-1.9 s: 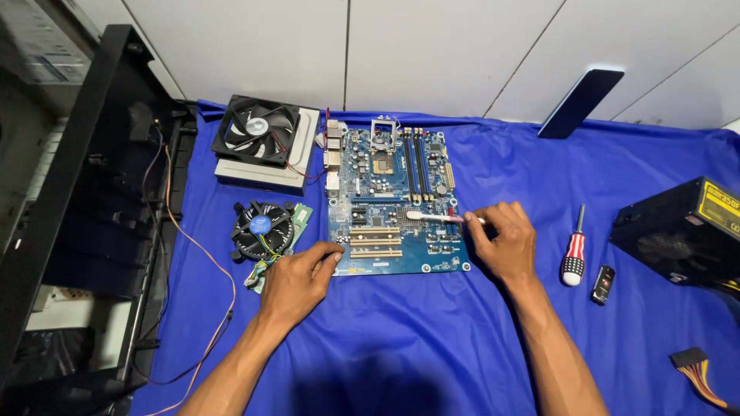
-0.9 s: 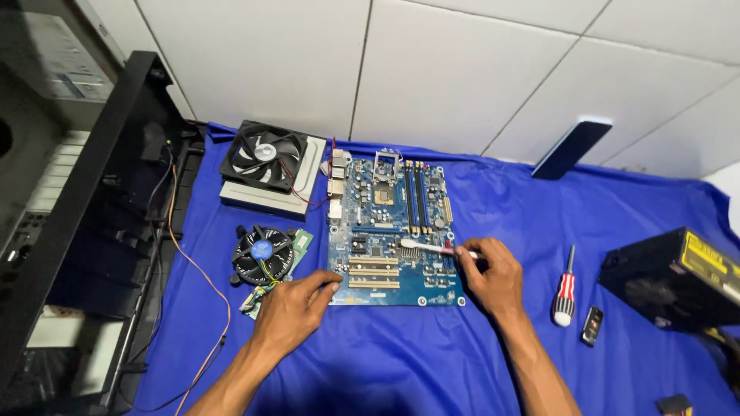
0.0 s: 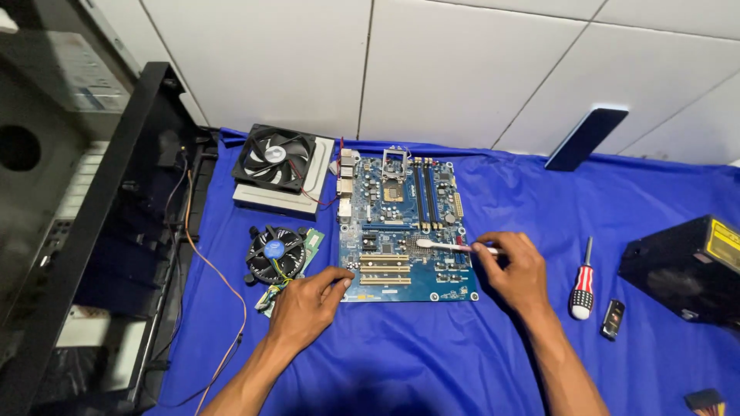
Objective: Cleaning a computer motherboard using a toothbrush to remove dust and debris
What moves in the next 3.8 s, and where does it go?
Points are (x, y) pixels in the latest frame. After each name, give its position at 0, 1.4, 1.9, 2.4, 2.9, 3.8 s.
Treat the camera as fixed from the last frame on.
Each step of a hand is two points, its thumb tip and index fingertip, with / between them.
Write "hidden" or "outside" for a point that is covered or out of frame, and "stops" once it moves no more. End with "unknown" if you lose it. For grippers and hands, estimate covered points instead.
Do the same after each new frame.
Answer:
right hand: (474, 247)/(479, 242) (468, 247)/(475, 247) (468, 248)/(475, 252) (483, 237)/(487, 247) (485, 233)/(492, 243) (462, 241)/(472, 245)

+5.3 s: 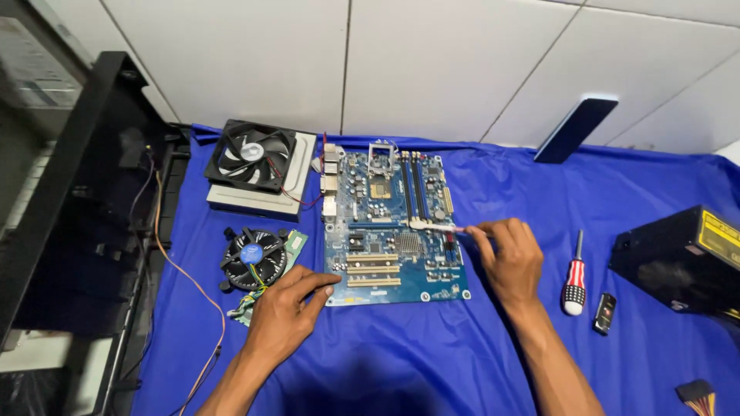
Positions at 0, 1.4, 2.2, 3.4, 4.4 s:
right hand: (471, 228)/(479, 231) (475, 228)/(482, 235) (484, 232)/(492, 240) (469, 231)/(474, 229) (470, 233)/(477, 241)

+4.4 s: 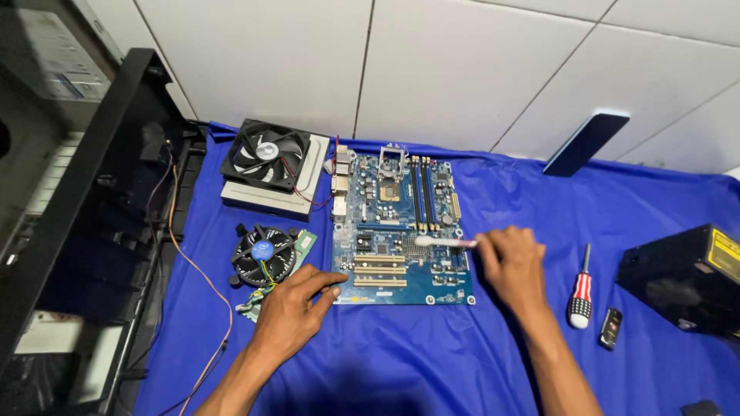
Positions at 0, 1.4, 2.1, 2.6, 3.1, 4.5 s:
white and pink toothbrush: (453, 243) (457, 238) (446, 247) (439, 251) (449, 245) (446, 252)
right hand: (479, 239)/(485, 247) (484, 233)/(488, 239) (474, 240)/(483, 250) (465, 245)/(470, 249) (481, 240)/(489, 254) (475, 245)/(482, 256)

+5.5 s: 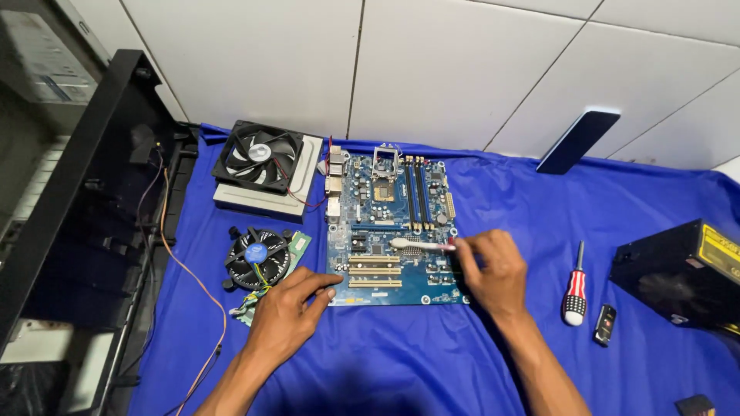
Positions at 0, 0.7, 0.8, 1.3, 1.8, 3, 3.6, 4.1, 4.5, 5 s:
white and pink toothbrush: (431, 246) (410, 261) (419, 258) (434, 256) (444, 250) (441, 256) (450, 241) (439, 245) (448, 242) (454, 244)
right hand: (457, 240)/(465, 248) (440, 257)/(446, 263) (447, 254)/(451, 260) (463, 250)/(470, 260) (472, 246)/(479, 258) (473, 239)/(487, 257) (482, 227)/(493, 244) (464, 239)/(472, 250) (478, 233)/(491, 252) (480, 232)/(489, 244)

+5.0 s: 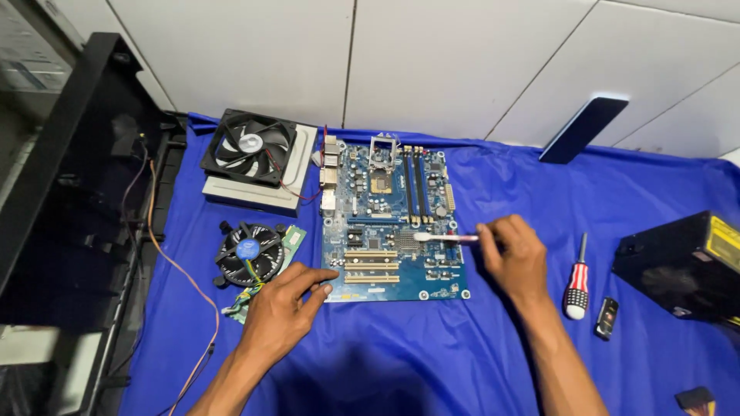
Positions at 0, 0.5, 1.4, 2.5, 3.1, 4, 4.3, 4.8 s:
white and pink toothbrush: (453, 238) (446, 234) (436, 236) (450, 235) (442, 245) (442, 239) (445, 244) (449, 228)
right hand: (480, 226)/(489, 238) (474, 226)/(484, 238) (468, 229)/(480, 247) (483, 227)/(491, 239) (473, 235)/(482, 247) (462, 233)/(473, 238) (463, 239)/(475, 244) (478, 223)/(485, 232)

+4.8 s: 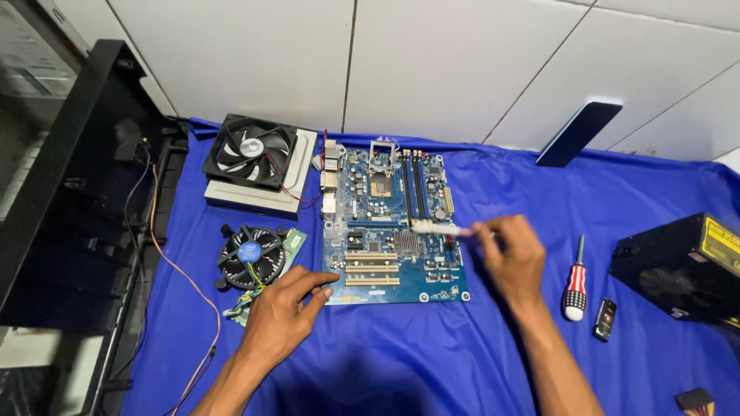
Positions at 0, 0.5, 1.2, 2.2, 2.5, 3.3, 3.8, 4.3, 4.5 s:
white and pink toothbrush: (449, 230) (454, 229) (438, 244) (452, 232) (443, 236) (442, 234) (416, 250) (398, 272) (403, 252)
right hand: (477, 226)/(484, 234) (478, 224)/(487, 232) (459, 242)/(466, 247) (476, 227)/(485, 235) (467, 231)/(476, 236) (465, 230)/(472, 236) (439, 247)/(446, 251) (420, 269)/(425, 266) (431, 250)/(435, 252)

